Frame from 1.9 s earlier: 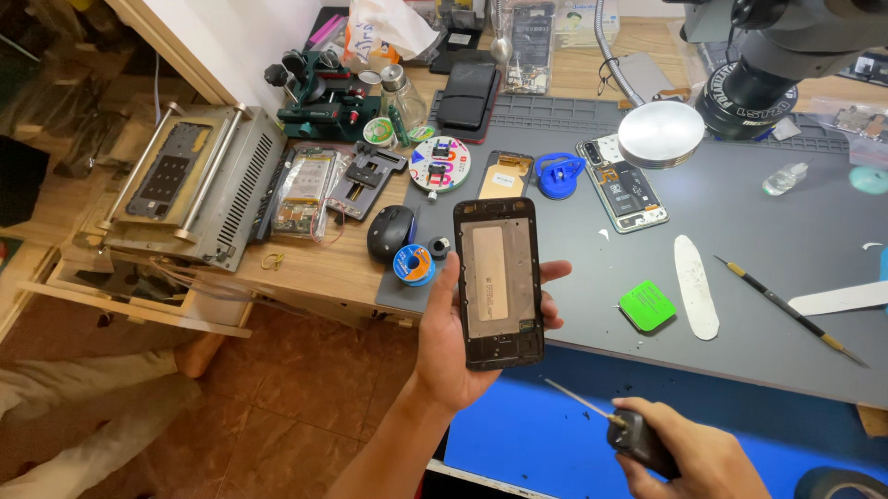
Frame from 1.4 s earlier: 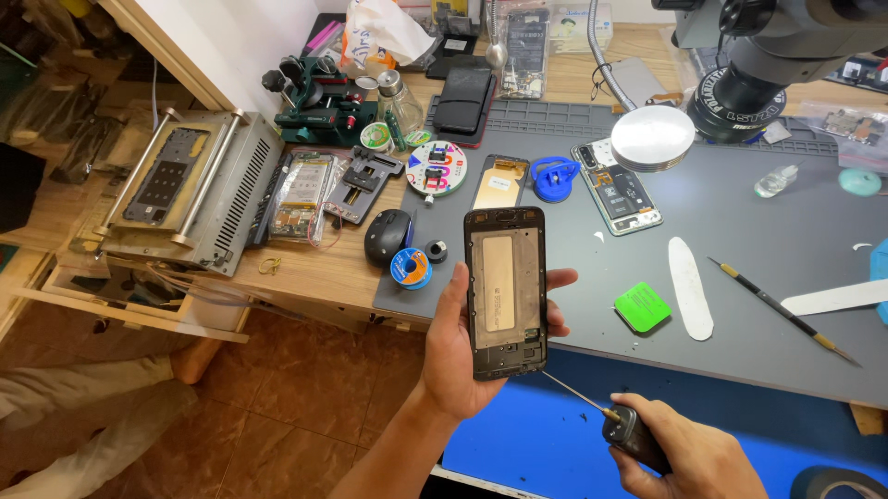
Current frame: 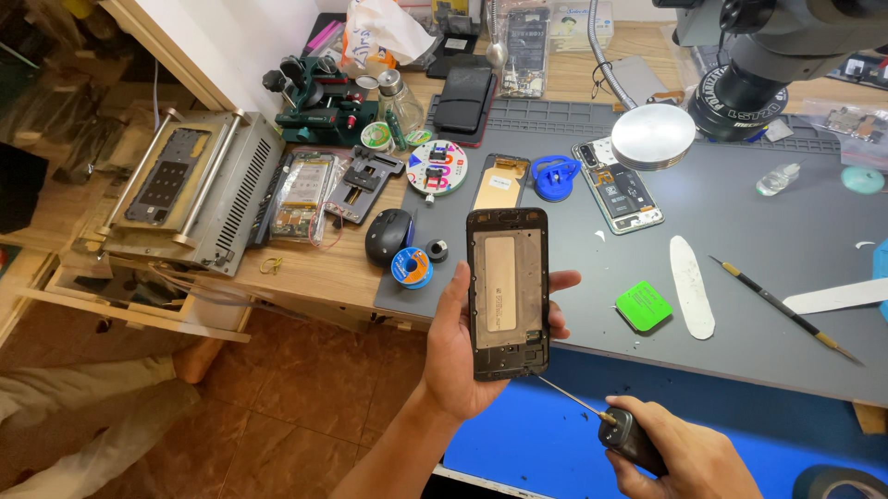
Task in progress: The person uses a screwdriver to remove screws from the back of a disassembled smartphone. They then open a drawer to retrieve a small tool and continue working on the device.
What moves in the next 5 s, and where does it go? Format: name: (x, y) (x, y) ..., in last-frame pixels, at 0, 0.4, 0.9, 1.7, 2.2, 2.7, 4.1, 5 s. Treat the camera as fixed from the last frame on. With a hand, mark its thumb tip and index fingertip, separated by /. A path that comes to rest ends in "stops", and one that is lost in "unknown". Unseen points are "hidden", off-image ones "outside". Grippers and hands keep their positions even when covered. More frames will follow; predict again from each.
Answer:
black smartphone frame without screen: (508, 292) (519, 300) (530, 311) (530, 307) (537, 313) (537, 312) (492, 288) (512, 271)
black electric screwdriver with long thin bit: (624, 437) (625, 441) (626, 446) (626, 447) (622, 445) (621, 444) (625, 439) (652, 404)
left hand: (463, 260)/(542, 247) (478, 262)/(561, 263) (496, 267)/(577, 276) (493, 270)/(575, 273) (500, 275)/(580, 280) (500, 273)/(580, 282) (438, 271)/(512, 228) (541, 277)/(531, 229)
right hand: (619, 461)/(610, 400) (620, 462)/(610, 404) (617, 464)/(608, 410) (620, 469)/(607, 412) (615, 459)/(607, 408) (612, 456)/(606, 407) (619, 464)/(609, 404) (631, 417)/(638, 373)

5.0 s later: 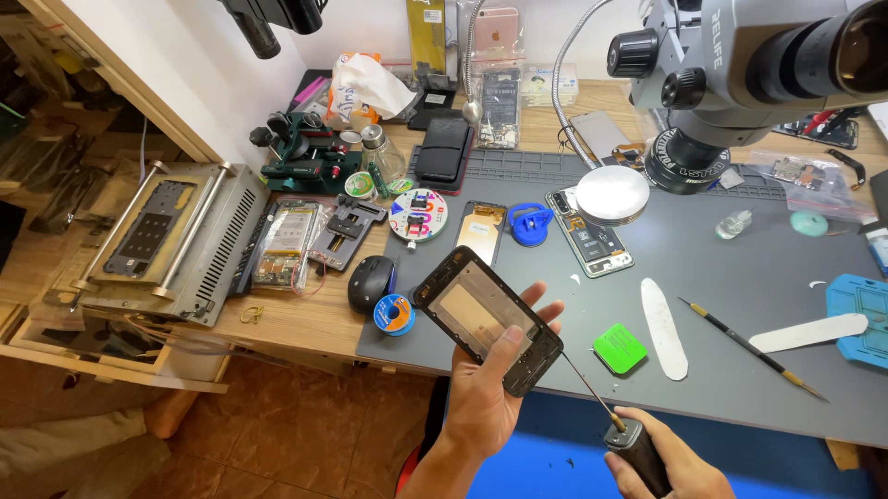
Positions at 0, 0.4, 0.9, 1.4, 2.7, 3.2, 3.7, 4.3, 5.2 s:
black smartphone frame without screen: (488, 320) (493, 319) (488, 318) (487, 320) (483, 322) (483, 323) (486, 325) (490, 328) (517, 349)
black electric screwdriver with long thin bit: (633, 448) (641, 444) (628, 454) (629, 454) (620, 464) (624, 463) (610, 473) (600, 478) (596, 484)
left hand: (516, 327)/(506, 278) (522, 328)/(525, 288) (515, 328)/(521, 289) (514, 331)/(524, 295) (511, 334)/(524, 301) (510, 334)/(524, 304) (514, 339)/(528, 306) (519, 340)/(534, 310) (493, 314)/(557, 315)
right hand: (613, 462)/(617, 416) (621, 457)/(628, 412) (609, 472)/(615, 420) (607, 474)/(613, 423) (600, 481)/(607, 428) (606, 484)/(612, 428) (593, 495)/(599, 435) (586, 496)/(587, 440) outside/(578, 449)

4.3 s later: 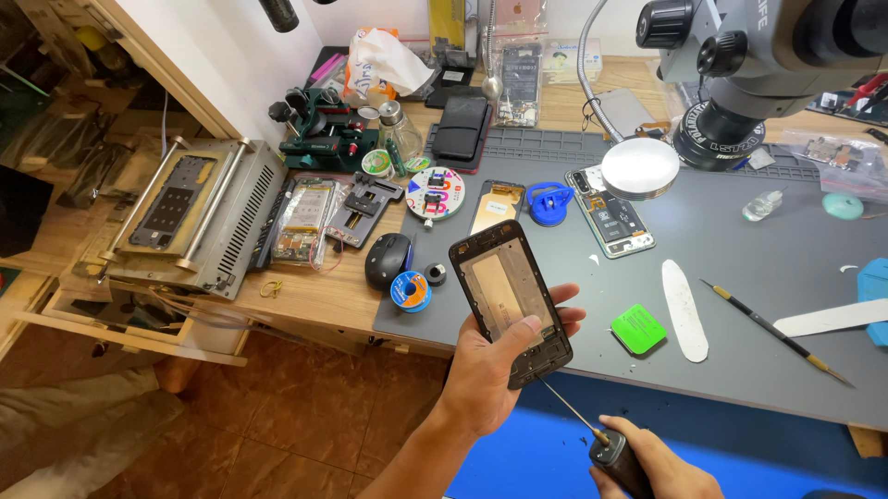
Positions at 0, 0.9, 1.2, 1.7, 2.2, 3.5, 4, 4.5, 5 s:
black smartphone frame without screen: (509, 304) (536, 325) (554, 340) (558, 345) (563, 349) (564, 352) (563, 353) (562, 351) (557, 349)
black electric screwdriver with long thin bit: (615, 456) (609, 462) (603, 469) stops
left hand: (538, 315)/(554, 286) (512, 290)/(577, 292) (538, 302)/(599, 312) (543, 308)/(604, 314) (549, 311)/(609, 317) (551, 314)/(611, 320) (550, 313)/(611, 320) (548, 312)/(608, 319) (543, 308)/(604, 317)
right hand: (599, 473)/(602, 419) (593, 482)/(593, 428) (590, 480)/(588, 432) (594, 481)/(589, 431) (589, 479)/(585, 433) (586, 487)/(585, 437) stops

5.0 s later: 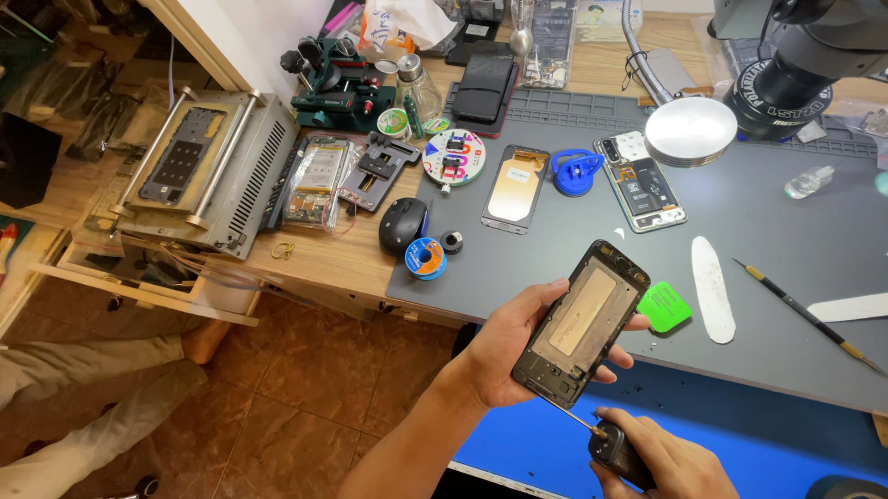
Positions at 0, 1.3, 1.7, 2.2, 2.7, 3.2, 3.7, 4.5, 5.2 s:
black smartphone frame without screen: (581, 324) (566, 315) (568, 316) (567, 315) (560, 309) (556, 304) (562, 301) (616, 204) (612, 201)
black electric screwdriver with long thin bit: (613, 449) (618, 448) (617, 448) (617, 448) (619, 448) (622, 445) (622, 437) (683, 321) (670, 322)
left hand: (569, 282)/(634, 294) (552, 270)/(618, 283) (555, 271)/(621, 284) (553, 269)/(619, 284) (544, 264)/(610, 278) (539, 261)/(606, 272) (546, 258)/(612, 269) (597, 172)/(658, 175) (591, 170)/(652, 174)
right hand: (602, 463)/(600, 413) (605, 464)/(606, 412) (604, 462)/(605, 412) (604, 464)/(604, 411) (605, 461)/(606, 409) (608, 456)/(609, 407) (606, 451)/(608, 398) (676, 344)/(676, 294) (665, 343)/(665, 299)

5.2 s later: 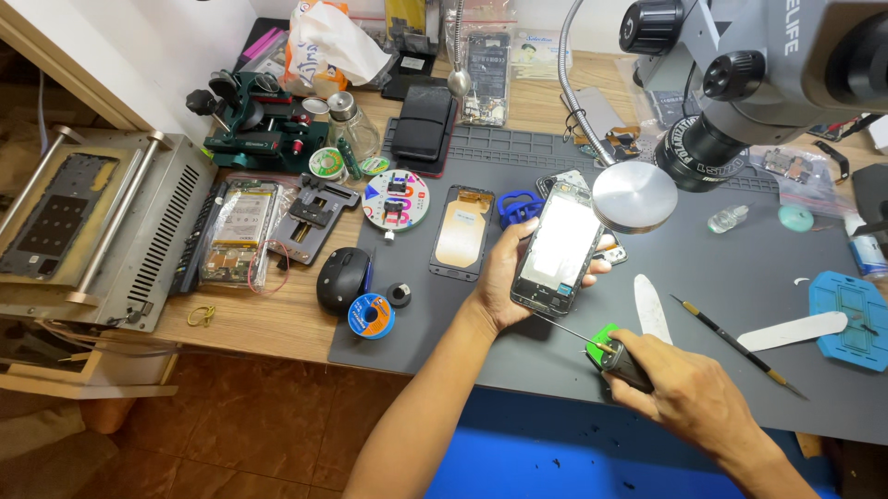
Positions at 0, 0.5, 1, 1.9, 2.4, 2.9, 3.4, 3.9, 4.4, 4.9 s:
black smartphone frame without screen: (559, 249) (562, 252) (564, 258) (563, 257) (557, 251) (554, 248) (554, 247) (537, 236) (525, 227) (509, 224)
black electric screwdriver with long thin bit: (620, 362) (619, 363) (613, 362) (608, 360) (600, 360) (596, 362) (591, 361) (577, 369) (548, 372) (525, 368)
left hand: (537, 220)/(595, 221) (540, 224)/(599, 228) (542, 226)/(604, 230) (544, 228)/(605, 231) (532, 223)/(593, 220) (526, 221)/(588, 216) (527, 222)/(588, 217) (503, 209)/(567, 200) (488, 205)/(542, 184) (472, 205)/(527, 182)
right hand: (617, 382)/(614, 339) (616, 382)/(615, 340) (609, 381)/(609, 342) (605, 379)/(603, 341) (595, 379)/(597, 342) (589, 379)/(591, 345) (581, 379)/(585, 347) (566, 388)/(573, 351) (531, 384)/(540, 360) (509, 377)/(520, 358)

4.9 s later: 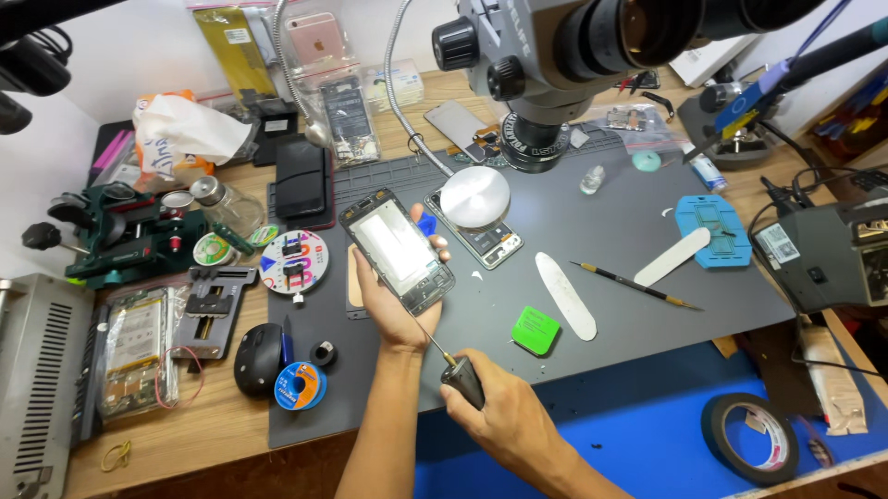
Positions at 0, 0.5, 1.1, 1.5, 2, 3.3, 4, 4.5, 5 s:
black smartphone frame without screen: (397, 251) (399, 252) (406, 255) (406, 255) (414, 256) (418, 253) (419, 255) stops
black electric screwdriver with long thin bit: (461, 377) (457, 375) (453, 366) (456, 370) (450, 357) (527, 361) stops
left hand: (354, 246)/(401, 207) (356, 249)/(402, 206) (363, 250)/(417, 208) (363, 251)/(417, 207) (369, 251)/(439, 213) (428, 252)/(421, 217) (430, 252)/(429, 221) stops
right hand: (447, 392)/(455, 369) (445, 390)/(451, 368) (440, 378)/(446, 357) (443, 383)/(449, 361) (437, 371)/(447, 345) (513, 370)/(521, 347) (517, 362)/(526, 343) stops

